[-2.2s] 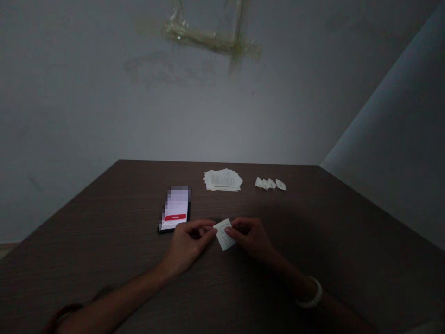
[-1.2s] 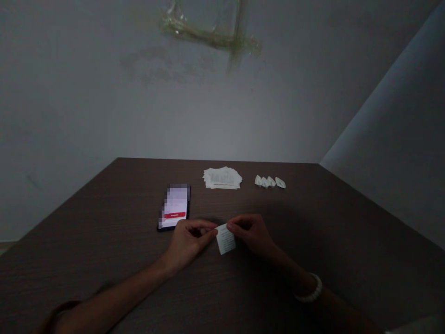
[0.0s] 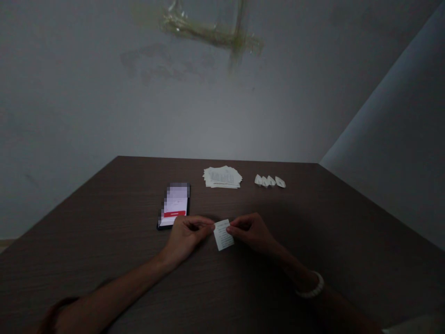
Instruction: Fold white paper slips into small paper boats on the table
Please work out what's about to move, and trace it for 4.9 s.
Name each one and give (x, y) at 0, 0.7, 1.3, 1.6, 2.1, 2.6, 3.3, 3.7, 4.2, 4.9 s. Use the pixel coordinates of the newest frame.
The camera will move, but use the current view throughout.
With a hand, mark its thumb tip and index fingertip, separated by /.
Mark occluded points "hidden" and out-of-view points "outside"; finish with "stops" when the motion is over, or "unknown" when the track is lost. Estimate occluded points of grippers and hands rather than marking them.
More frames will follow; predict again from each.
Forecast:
folded white printed paper slip: (223, 235) (220, 226) (219, 226) (219, 229) (214, 240) stops
left hand: (217, 227)/(217, 229) (218, 227)/(216, 234) (218, 226)/(216, 233) (214, 221)/(213, 224) (211, 229)/(213, 231) (213, 240)/(216, 242) (208, 248)/(217, 239) (206, 248)/(214, 244) (205, 246)/(215, 243) (205, 246)/(217, 239)
right hand: (227, 230)/(226, 232) (227, 227)/(225, 230) (226, 229)/(225, 232) (225, 232)/(224, 230) (229, 236)/(225, 238) (224, 238)/(226, 239) (220, 253)/(224, 239) (223, 255)/(213, 254) (224, 259)/(208, 255) (229, 261)/(218, 263)

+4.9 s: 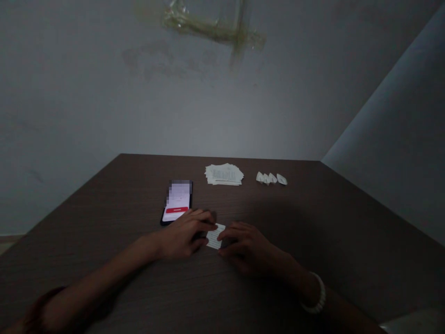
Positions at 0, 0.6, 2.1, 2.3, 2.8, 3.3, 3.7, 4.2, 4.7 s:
folded white printed paper slip: (216, 236) (216, 236) (217, 229) (223, 222) (225, 221) (225, 221) (227, 220) (222, 223) (222, 225)
left hand: (208, 242)/(220, 234) (209, 242)/(219, 231) (205, 231)/(216, 234) (207, 234)/(219, 234) (208, 238)/(224, 233) (210, 241)/(224, 235) (210, 241)/(225, 235) (212, 236)/(216, 236) (213, 234)/(218, 225)
right hand: (231, 257)/(221, 259) (231, 256)/(221, 258) (234, 248)/(223, 246) (234, 242)/(226, 237) (234, 241)/(226, 234) (234, 237)/(226, 233) (244, 226)/(243, 226) (234, 229)/(230, 218) (233, 230)/(226, 215)

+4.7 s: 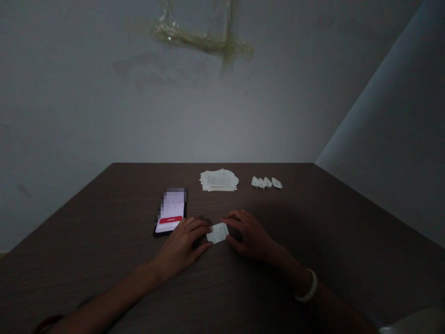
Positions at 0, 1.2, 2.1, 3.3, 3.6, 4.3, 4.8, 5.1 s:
left hand: (209, 243)/(213, 233) (209, 253)/(219, 247) (209, 254)/(217, 251) (209, 249)/(217, 250) (212, 242)/(217, 244) (214, 235)/(211, 240) (215, 233)/(213, 236) (215, 233)/(213, 234)
right hand: (229, 238)/(222, 222) (232, 248)/(225, 239) (228, 243)/(225, 236) (227, 246)/(222, 229) stops

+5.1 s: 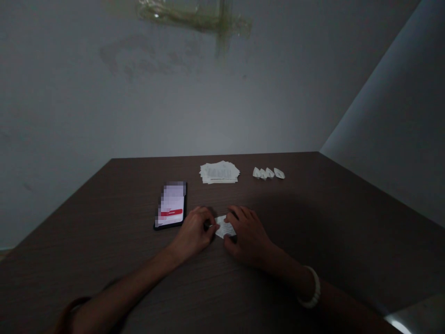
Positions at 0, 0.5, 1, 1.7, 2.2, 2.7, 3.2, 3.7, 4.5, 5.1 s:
left hand: (216, 226)/(214, 227) (217, 226)/(218, 228) (216, 226)/(218, 226) (216, 226)/(218, 227) (216, 226)/(219, 228) (215, 225)/(218, 229) (214, 225)/(217, 229) (215, 225)/(218, 228) (207, 240)/(222, 240) (202, 232)/(211, 232)
right hand: (227, 237)/(225, 222) (227, 237)/(225, 222) (231, 242)/(221, 238) (232, 244)/(222, 242) (232, 246)/(224, 244) (235, 249)/(225, 246) (227, 241)/(223, 239) (223, 236)/(219, 227) stops

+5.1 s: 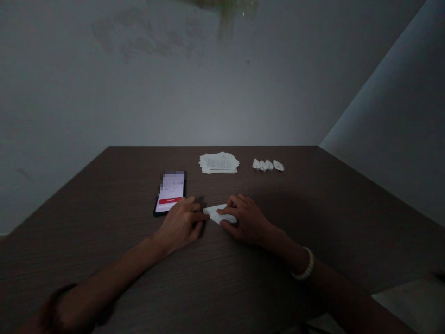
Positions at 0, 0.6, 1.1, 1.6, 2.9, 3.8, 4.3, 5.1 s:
left hand: (201, 219)/(209, 220) (198, 219)/(207, 220) (199, 218)/(206, 219) (200, 218)/(203, 219) (212, 215)/(212, 201) (208, 219)/(215, 221) (208, 225)/(219, 220) (205, 223)/(207, 226)
right hand: (222, 224)/(218, 213) (226, 226)/(214, 224) (227, 227)/(209, 219) (229, 229)/(218, 228) (229, 214)/(226, 195) (234, 217)/(228, 219) (229, 222)/(223, 219) (229, 219)/(219, 211)

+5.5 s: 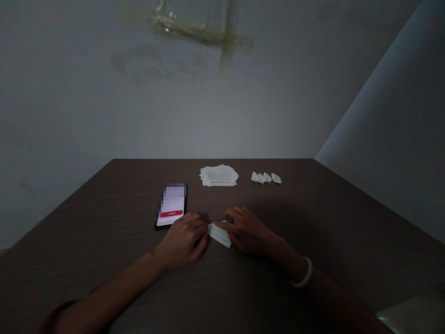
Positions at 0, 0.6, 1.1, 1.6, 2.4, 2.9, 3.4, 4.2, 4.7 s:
left hand: (206, 236)/(205, 239) (209, 236)/(209, 235) (218, 260)/(218, 222) (219, 256)/(216, 238) (214, 252)/(215, 250) (212, 253)/(216, 253) (210, 252)/(216, 253) (214, 232)/(213, 239) (213, 232)/(214, 236)
right hand: (230, 233)/(216, 224) (234, 229)/(229, 227) (231, 238)/(220, 235) (228, 240)/(221, 237) (226, 242)/(221, 233) stops

